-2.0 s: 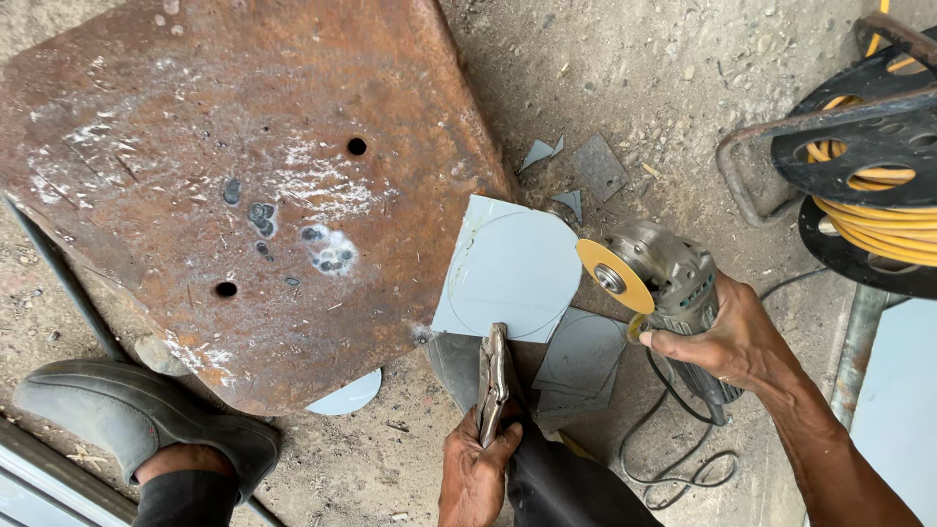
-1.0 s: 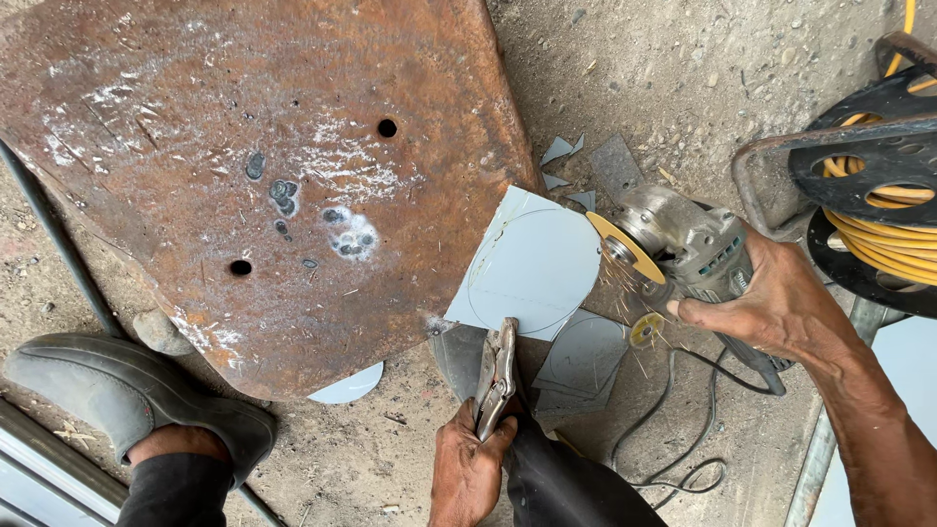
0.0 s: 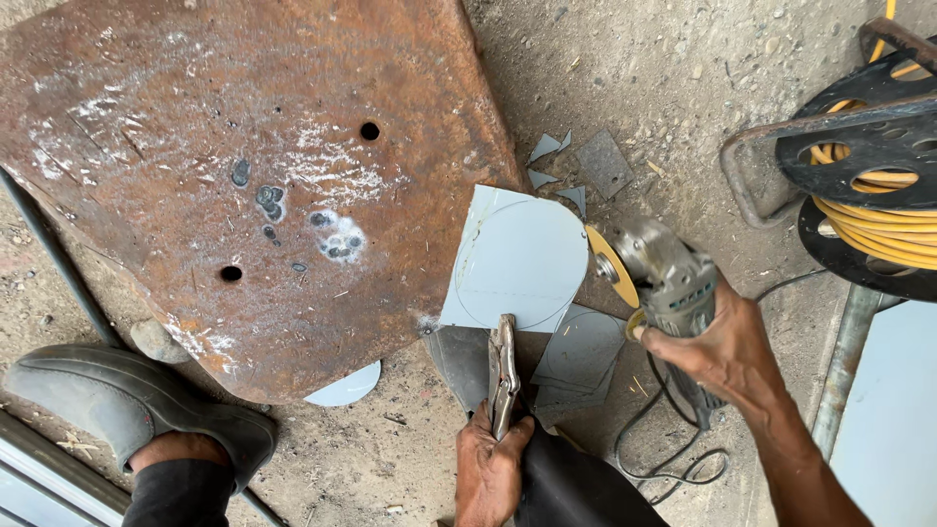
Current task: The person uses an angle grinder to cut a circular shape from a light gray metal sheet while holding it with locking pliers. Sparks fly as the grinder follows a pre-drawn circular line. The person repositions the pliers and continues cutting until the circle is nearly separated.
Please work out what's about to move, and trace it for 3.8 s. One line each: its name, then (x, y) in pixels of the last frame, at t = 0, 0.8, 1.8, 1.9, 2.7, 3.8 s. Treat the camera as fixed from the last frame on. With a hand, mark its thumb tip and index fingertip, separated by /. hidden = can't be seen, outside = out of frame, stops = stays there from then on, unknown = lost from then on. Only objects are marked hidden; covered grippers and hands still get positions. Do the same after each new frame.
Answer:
angle grinder with yellow disc: (676, 297) (656, 293) (693, 260) (695, 256) (690, 280) (712, 224)
metal locking pliers: (504, 375) (504, 368) (521, 363) stops
light gray metal sheet with drawn circle: (515, 261) (509, 250) (528, 241) (528, 241) (531, 244) (537, 242)
right hand: (654, 337)/(678, 265) (617, 330)/(649, 275) (661, 307)/(683, 243) (661, 304)/(686, 240) (649, 324)/(671, 279) (684, 275)/(707, 202)

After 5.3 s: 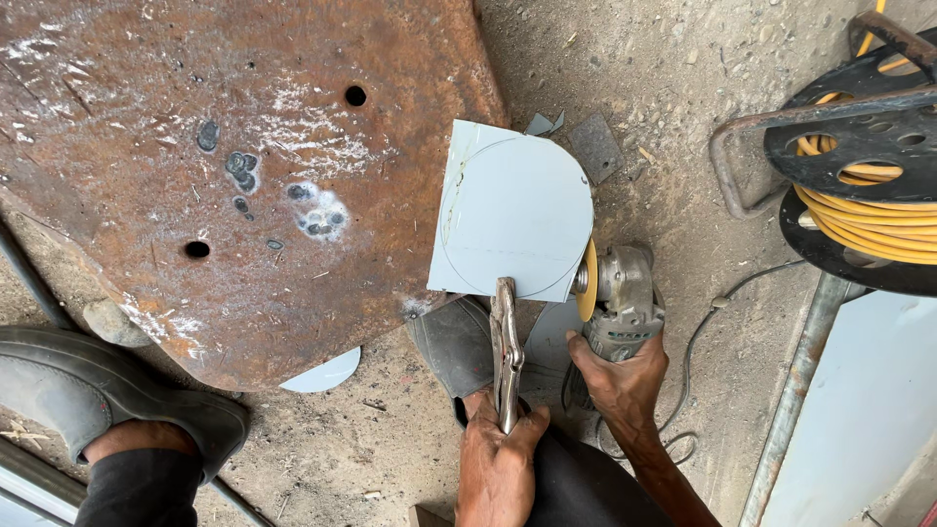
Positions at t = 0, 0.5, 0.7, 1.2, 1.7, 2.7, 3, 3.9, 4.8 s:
angle grinder with yellow disc: (622, 319) (616, 304) (619, 295) (620, 287) (622, 282) (649, 292) (654, 310) (616, 298) (599, 296)
metal locking pliers: (507, 351) (508, 345) (507, 346) (512, 344) (514, 344) (419, 336) (325, 314) (323, 293) (343, 297)
light gray metal sheet with drawn circle: (512, 214) (509, 209) (511, 210) (517, 207) (518, 208) (501, 234) (466, 267) (455, 235) (442, 212)
left hand: (540, 413)/(529, 411) (543, 404)/(533, 388) (544, 405)/(534, 398) (549, 408)/(539, 397) (551, 405)/(540, 388) (396, 388)/(367, 392) (268, 351)/(247, 342) (230, 336)/(200, 344) (313, 348)/(286, 341)
right hand: (572, 336)/(612, 307) (559, 310)/(608, 276) (561, 293)/(611, 261) (558, 276)/(622, 235) (562, 274)/(618, 238) (609, 321)/(619, 294) (613, 348)/(616, 319) (587, 338)/(599, 280) (562, 337)/(575, 298)

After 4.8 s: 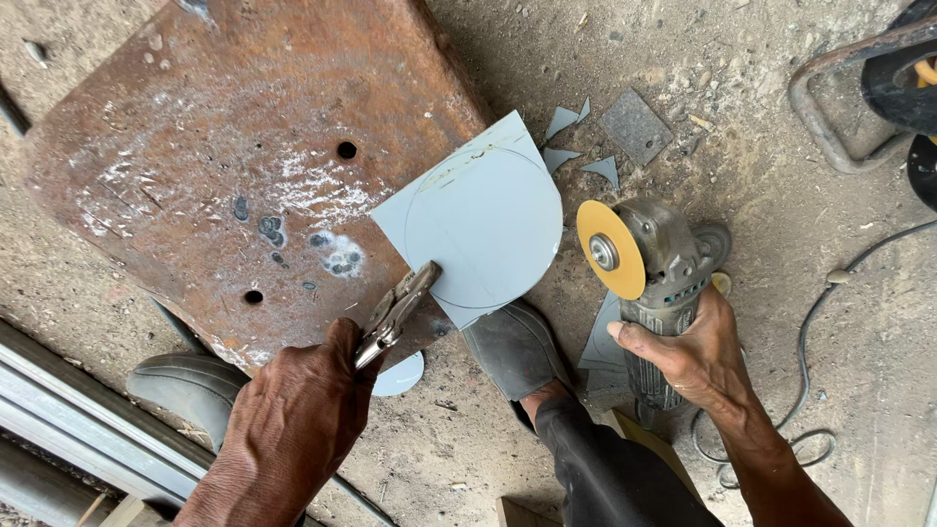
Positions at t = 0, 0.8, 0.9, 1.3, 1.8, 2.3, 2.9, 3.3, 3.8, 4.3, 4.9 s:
angle grinder with yellow disc: (662, 287) (650, 268) (651, 269) (656, 272) (659, 270) (662, 263) (660, 258) (653, 254) (659, 252) (663, 257) (658, 250)
metal locking pliers: (394, 315) (396, 315) (397, 316) (401, 316) (405, 317) (404, 318) (406, 317) (405, 317) (411, 316) (375, 306) (371, 304)
left hand: (371, 363)/(350, 358) (377, 366)/(358, 355) (377, 366)/(358, 354) (381, 366)/(360, 349) (381, 375)/(360, 360) (383, 374)/(360, 366) (382, 377)/(362, 363) (384, 375)/(361, 360) (383, 375)/(361, 361) (330, 362)/(316, 358) (328, 348)/(317, 335)
right hand: (621, 334)/(636, 290) (611, 316)/(628, 272) (613, 316)/(626, 277) (613, 318)/(628, 273) (612, 316)/(626, 274) (618, 310)/(631, 265) (616, 302)/(629, 260) (608, 298)/(627, 252) (614, 300)/(614, 277) (626, 301)/(653, 217) (621, 298)/(628, 267)

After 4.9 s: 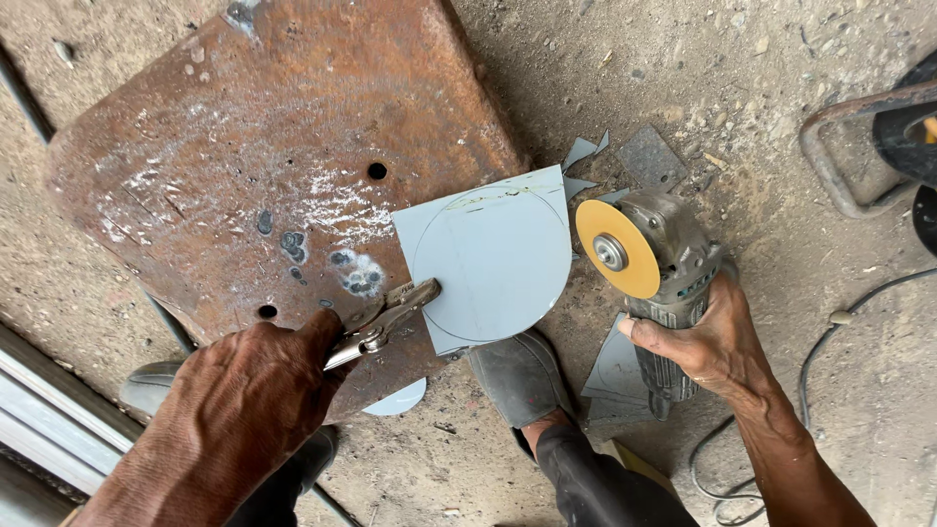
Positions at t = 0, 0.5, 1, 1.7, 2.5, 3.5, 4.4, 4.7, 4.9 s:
angle grinder with yellow disc: (669, 284) (655, 295) (654, 289) (657, 285) (650, 285) (665, 274) stops
metal locking pliers: (379, 322) (372, 328) (373, 328) (377, 328) (383, 329) (391, 334) stops
left hand: (334, 366)/(322, 351) (327, 378)/(314, 359) (325, 376)/(315, 359) (333, 380)/(316, 363) (347, 380)/(333, 367) (357, 383)/(337, 359) stops
right hand: (632, 330)/(638, 299) (620, 340)/(622, 301) (618, 338)/(619, 296) (620, 333)/(626, 298) (617, 333)/(620, 289) (626, 325)/(631, 283) (630, 321)/(640, 267) (631, 318)/(642, 262) (630, 320)/(636, 269)

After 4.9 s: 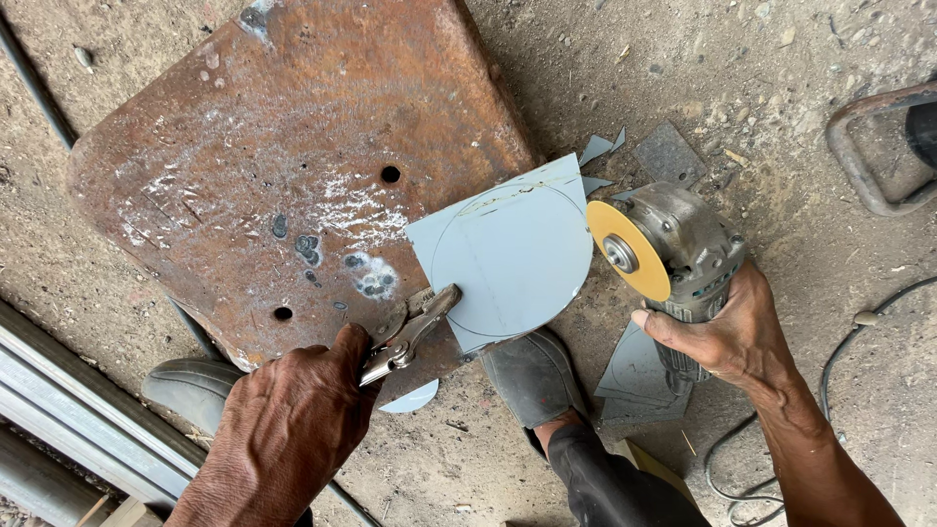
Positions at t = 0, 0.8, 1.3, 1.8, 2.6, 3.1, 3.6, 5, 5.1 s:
angle grinder with yellow disc: (685, 269) (686, 269) (686, 271) (688, 270) (693, 272) (698, 268) (703, 270) (710, 290) (712, 291)
light gray metal sheet with drawn circle: (507, 253) (503, 251) (504, 254) (506, 255) (508, 254) (515, 255) (519, 260) stops
right hand: (646, 321)/(652, 268) (646, 320)/(656, 267) (645, 319)/(649, 271) (645, 319)/(657, 261) (649, 319)/(655, 271) (660, 319)/(666, 266) (660, 319)/(667, 269) (672, 339)/(677, 289) (671, 337)/(675, 292)

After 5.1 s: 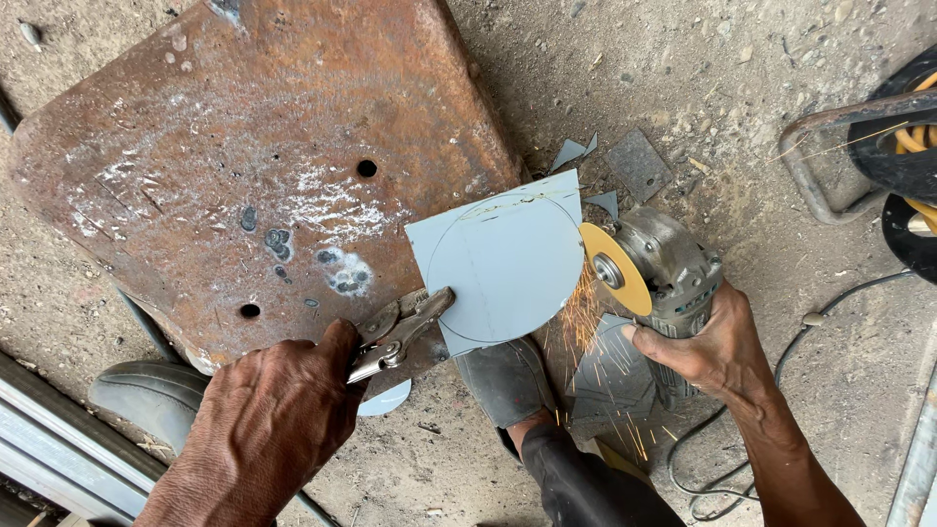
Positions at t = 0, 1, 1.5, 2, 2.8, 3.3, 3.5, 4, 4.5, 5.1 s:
angle grinder with yellow disc: (676, 293) (675, 301) (681, 317) (720, 336) (695, 385) (589, 351) (592, 367) (570, 349) (563, 326) (555, 318)
metal locking pliers: (398, 334) (399, 334) (404, 347) (415, 358) (372, 391) (322, 397) (282, 405) (328, 413) (338, 421) (342, 423)
light gray metal sheet with drawn circle: (499, 263) (499, 259) (507, 279) (501, 289) (419, 317) (405, 334) (359, 340) (392, 337) (401, 345) (402, 346)
left hand: (351, 392)/(337, 363) (354, 392)/(337, 357) (331, 386)/(328, 378) (382, 399)/(366, 388) (374, 404)/(357, 405) (307, 411)/(285, 422) (272, 433)/(262, 437) (303, 447)/(288, 439) (300, 461)/(292, 453) (302, 462)/(295, 455)
right hand: (638, 336)/(642, 293) (636, 342)/(652, 287) (645, 358)/(658, 297) (693, 372)/(692, 331) (652, 424)/(660, 369) (570, 401)/(576, 349) (567, 413)/(574, 369) (550, 405)/(560, 344) (542, 393)/(563, 315) (539, 394)/(557, 305)

